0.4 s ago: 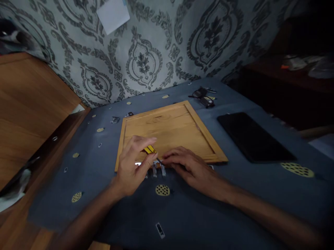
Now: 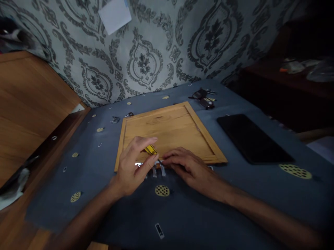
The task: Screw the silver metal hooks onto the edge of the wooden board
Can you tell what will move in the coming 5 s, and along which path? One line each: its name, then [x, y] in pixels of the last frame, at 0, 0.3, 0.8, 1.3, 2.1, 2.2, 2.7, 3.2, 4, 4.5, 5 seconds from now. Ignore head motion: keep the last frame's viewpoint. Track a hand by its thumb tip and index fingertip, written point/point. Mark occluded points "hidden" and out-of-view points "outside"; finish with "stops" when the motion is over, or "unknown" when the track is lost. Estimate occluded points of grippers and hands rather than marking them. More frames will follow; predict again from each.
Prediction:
yellow and black screwdriver: [152, 151] [152, 151] [143, 146] [150, 148] [154, 151] [154, 152] [158, 154] [158, 154] [158, 153] [157, 152] [152, 150]
left hand: [155, 157]/[157, 140] [154, 155]/[158, 139] [150, 147]/[140, 129] [156, 150]/[149, 134] [161, 156]/[155, 138] [161, 156]/[156, 139] [158, 156]/[163, 137] [158, 158]/[163, 141] [160, 157]/[164, 138] [158, 155]/[162, 137] [163, 161]/[149, 131]

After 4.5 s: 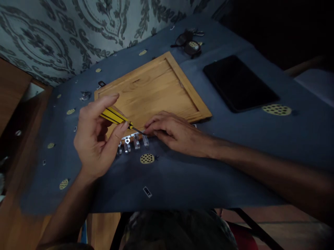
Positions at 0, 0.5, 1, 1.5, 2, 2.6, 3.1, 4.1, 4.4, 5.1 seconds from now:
yellow and black screwdriver: [122, 120] [112, 118] [120, 120] [122, 121] stops
left hand: [129, 124]/[119, 95] [133, 129]/[98, 89] [134, 128]/[109, 95] [132, 125]/[117, 96] [134, 129]/[122, 97] [132, 128]/[122, 98] [130, 124]/[121, 103] [140, 130]/[121, 97] [133, 127]/[121, 101] [129, 126]/[121, 98]

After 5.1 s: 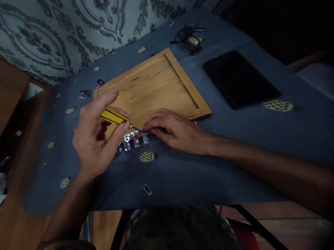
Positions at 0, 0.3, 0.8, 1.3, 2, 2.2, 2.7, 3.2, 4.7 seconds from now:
yellow and black screwdriver: [121, 120] [119, 122] [117, 121] [118, 120] [120, 119] [121, 120] [120, 119] [121, 120] [105, 98]
left hand: [128, 124]/[119, 94] [122, 123]/[109, 93] [121, 122]/[108, 92] [123, 120]/[111, 92] [122, 120]/[116, 89] [124, 120]/[116, 90] [124, 121]/[118, 91] [122, 120]/[117, 95] [96, 100]/[84, 95]
right hand: [153, 129]/[142, 132] [154, 120]/[141, 118] [154, 123]/[140, 120] [154, 124]/[141, 122] [154, 126]/[142, 125] [154, 126]/[142, 127] [153, 127]/[141, 127] [153, 127]/[140, 127] outside

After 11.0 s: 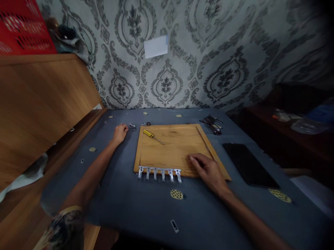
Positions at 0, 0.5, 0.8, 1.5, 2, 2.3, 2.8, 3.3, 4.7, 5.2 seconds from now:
silver metal hook: [128, 129] [126, 129] [132, 137] [128, 138] [163, 167] [168, 174] [176, 160] [177, 159] [176, 162] [189, 175]
left hand: [130, 130]/[128, 126] [127, 130]/[125, 126] [129, 138]/[127, 134] [125, 138]/[123, 136] [155, 165]/[155, 166] [157, 160]/[155, 158] [136, 124]/[135, 121] unknown
right hand: [189, 156]/[186, 159] [189, 158]/[186, 159] [188, 159]/[184, 160] [187, 160]/[184, 161] [173, 175]/[164, 164] [176, 177]/[169, 174] [182, 163]/[179, 164] [184, 162]/[181, 162] [182, 164]/[180, 166] [194, 183]/[193, 184]

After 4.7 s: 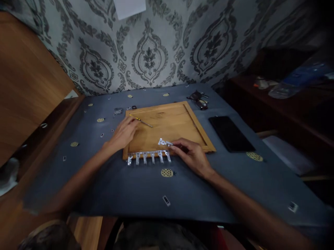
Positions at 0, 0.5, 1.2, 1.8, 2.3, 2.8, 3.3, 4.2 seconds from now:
yellow and black screwdriver: [140, 121] [137, 123] [140, 120] [145, 125] [150, 133] [152, 136] [155, 140] [159, 142]
silver metal hook: [165, 143] [178, 154] stops
left hand: [134, 126]/[139, 122] [133, 123]/[136, 121] [138, 122]/[136, 121] [143, 126]/[141, 123] [150, 134]/[148, 129] [154, 137]/[152, 132] [156, 141]/[154, 136] [161, 142]/[158, 141]
right hand: [170, 144]/[169, 146] [183, 160]/[183, 161] [179, 160]/[179, 164] [176, 160]/[177, 164] [176, 159]/[179, 165] [177, 158]/[178, 165] [176, 158]/[179, 166] [178, 158]/[179, 162]

